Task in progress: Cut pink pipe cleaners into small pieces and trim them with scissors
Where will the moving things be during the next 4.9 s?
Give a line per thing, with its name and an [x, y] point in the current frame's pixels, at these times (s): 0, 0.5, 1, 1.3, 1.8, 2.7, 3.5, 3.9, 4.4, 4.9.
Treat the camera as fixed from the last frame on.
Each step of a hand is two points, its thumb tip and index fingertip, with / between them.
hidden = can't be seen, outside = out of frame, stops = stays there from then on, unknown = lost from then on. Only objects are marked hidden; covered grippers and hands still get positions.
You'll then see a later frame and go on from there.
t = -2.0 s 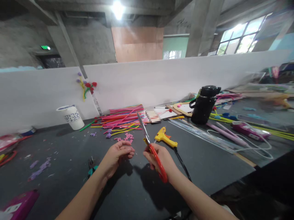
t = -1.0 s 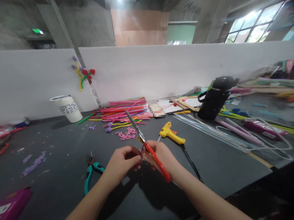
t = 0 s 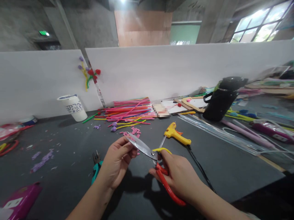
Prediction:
scissors with red and yellow handles: [154, 156] [153, 156] [153, 156] [153, 155] [162, 141] [155, 147] [155, 155] [155, 155] [155, 156] [161, 150]
small pink pipe cleaner piece: [129, 139] [130, 139] [128, 137] [128, 138] [149, 156] [149, 157] [131, 140] [131, 140] [131, 140] [141, 148]
left hand: [135, 143]/[136, 142] [134, 143]/[134, 141] [133, 143]/[133, 140] [133, 142]/[132, 140] [151, 156]/[152, 160] [151, 159]/[150, 157] [136, 143]/[137, 143] [136, 144]/[137, 143] [135, 144]/[137, 144] [143, 149]/[142, 150]
right hand: [152, 170]/[158, 162] [153, 167]/[159, 163] [151, 167]/[159, 165] [153, 166]/[163, 167] [153, 153]/[155, 154] [153, 159]/[157, 159] [156, 167]/[162, 162] [154, 166]/[162, 164] [154, 165]/[163, 165] [156, 159]/[163, 162]

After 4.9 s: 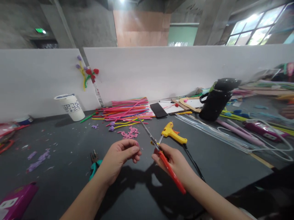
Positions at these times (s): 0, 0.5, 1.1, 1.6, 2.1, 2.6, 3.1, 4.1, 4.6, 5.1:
scissors with red and yellow handles: [158, 149] [156, 145] [154, 150] [151, 153] [151, 153] [151, 154] [152, 154] [151, 153] [151, 152] [160, 138]
small pink pipe cleaner piece: [138, 146] [149, 159] [135, 141] [129, 139] [127, 137] [127, 137] [129, 138] [128, 139] [128, 138] [150, 157]
left hand: [140, 148]/[140, 149] [150, 161]/[150, 160] [137, 144]/[137, 146] [132, 142]/[133, 140] [133, 141]/[132, 142] [132, 141]/[132, 140] [133, 142]/[133, 141] [133, 142]/[133, 141] [132, 142]/[133, 140] [151, 156]/[152, 162]
right hand: [152, 157]/[160, 160] [152, 158]/[152, 158] [148, 161]/[156, 156] [147, 166]/[156, 159] [147, 165]/[155, 160] [147, 165]/[156, 162] [147, 165]/[155, 160] [148, 164]/[158, 161] [149, 162]/[161, 162] [153, 153]/[153, 155]

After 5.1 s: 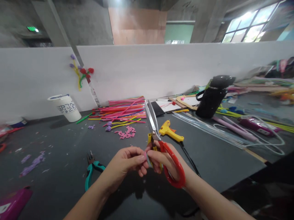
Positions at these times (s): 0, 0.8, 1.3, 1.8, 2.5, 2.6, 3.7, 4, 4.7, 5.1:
scissors with red and yellow handles: [156, 137] [148, 148] [147, 151] [147, 151] [150, 150] [149, 152] [147, 152] stops
small pink pipe cleaner piece: [146, 156] [131, 141] [125, 139] [124, 138] [126, 137] [125, 138] [122, 139] [125, 139] [119, 137] [119, 137]
left hand: [147, 156]/[148, 161] [133, 144]/[135, 145] [129, 141]/[131, 141] [128, 142]/[130, 140] [128, 142]/[128, 142] [129, 142]/[129, 143] [127, 144]/[130, 143] [127, 142]/[128, 144] [125, 146]/[128, 145] [125, 146]/[129, 145]
right hand: [149, 152]/[149, 154] [143, 162]/[151, 156] [143, 165]/[153, 158] [143, 163]/[153, 159] [145, 161]/[154, 158] [144, 163]/[153, 158] [143, 163]/[154, 161] [144, 162]/[153, 158] [143, 164]/[153, 158] [143, 164]/[153, 159]

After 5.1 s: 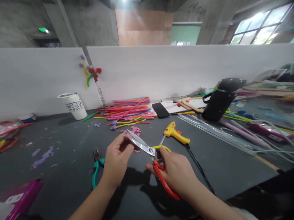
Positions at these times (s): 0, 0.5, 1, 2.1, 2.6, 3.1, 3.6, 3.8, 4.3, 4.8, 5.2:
scissors with red and yellow handles: [153, 152] [153, 153] [152, 152] hidden [169, 138] [161, 142] [167, 138] [163, 145] [153, 153] [151, 153] [151, 152]
small pink pipe cleaner piece: [127, 136] [127, 135] [127, 135] [150, 152] [150, 152] [153, 157] [147, 148] [143, 144] [131, 137] [129, 136] [129, 136]
left hand: [133, 145]/[136, 144] [134, 144]/[138, 143] [134, 142]/[137, 143] [152, 152]/[153, 163] [153, 156]/[151, 160] [155, 159]/[154, 161] [148, 151]/[148, 152] [142, 145]/[143, 146] [135, 140]/[136, 140] [134, 139]/[134, 141] [133, 139]/[134, 139]

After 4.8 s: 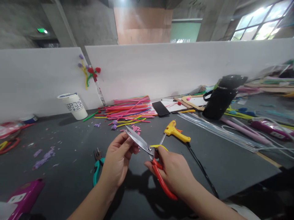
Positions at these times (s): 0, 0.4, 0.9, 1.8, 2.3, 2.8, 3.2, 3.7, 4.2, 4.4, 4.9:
scissors with red and yellow handles: [152, 152] [151, 151] [151, 153] [160, 146] [161, 142] [165, 138] [162, 142] [161, 143] [148, 151] stops
small pink pipe cleaner piece: [129, 135] [129, 135] [129, 135] [137, 138] [151, 153] [150, 151] [152, 153] [138, 139] [128, 136] stops
left hand: [134, 138]/[134, 140] [133, 138]/[134, 138] [133, 139]/[133, 139] [138, 141]/[139, 143] [150, 155]/[150, 159] [152, 154]/[151, 157] [153, 157]/[152, 159] [139, 141]/[139, 142] [132, 138]/[133, 138] [133, 138]/[133, 139] [132, 138]/[132, 137]
right hand: [147, 162]/[156, 159] [146, 161]/[157, 161] [146, 163]/[155, 160] [152, 153]/[158, 159] [153, 151]/[155, 154] [155, 150]/[156, 151] [154, 154]/[154, 154] [155, 153]/[162, 155] [144, 161]/[153, 158] [143, 160]/[152, 156] [145, 161]/[155, 158]

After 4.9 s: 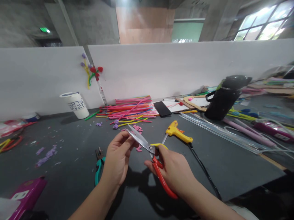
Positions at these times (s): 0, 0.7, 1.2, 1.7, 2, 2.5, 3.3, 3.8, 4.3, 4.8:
scissors with red and yellow handles: [152, 150] [153, 151] [154, 151] [153, 151] [154, 151] [157, 149] [167, 140] [163, 136] [164, 137] [161, 145]
small pink pipe cleaner piece: [130, 134] [131, 134] [134, 134] [133, 135] [133, 134] [135, 135] [137, 148] [139, 147] hidden hidden
small pink pipe cleaner piece: hidden hidden hidden hidden hidden hidden hidden hidden [141, 130] [143, 140]
left hand: [134, 137]/[135, 136] [135, 138]/[134, 137] [134, 137]/[135, 136] [135, 137]/[136, 137] [136, 138]/[136, 137] [136, 138]/[137, 138] [136, 149]/[137, 154] [132, 140]/[134, 143] [144, 130]/[143, 129] [144, 141]/[144, 140]
right hand: [147, 161]/[156, 158] [148, 161]/[158, 161] [148, 160]/[159, 162] [148, 161]/[158, 160] [149, 161]/[160, 162] [151, 158]/[161, 161] [161, 147]/[165, 151] [159, 143]/[168, 148] [161, 143]/[168, 148] [157, 153]/[165, 158]

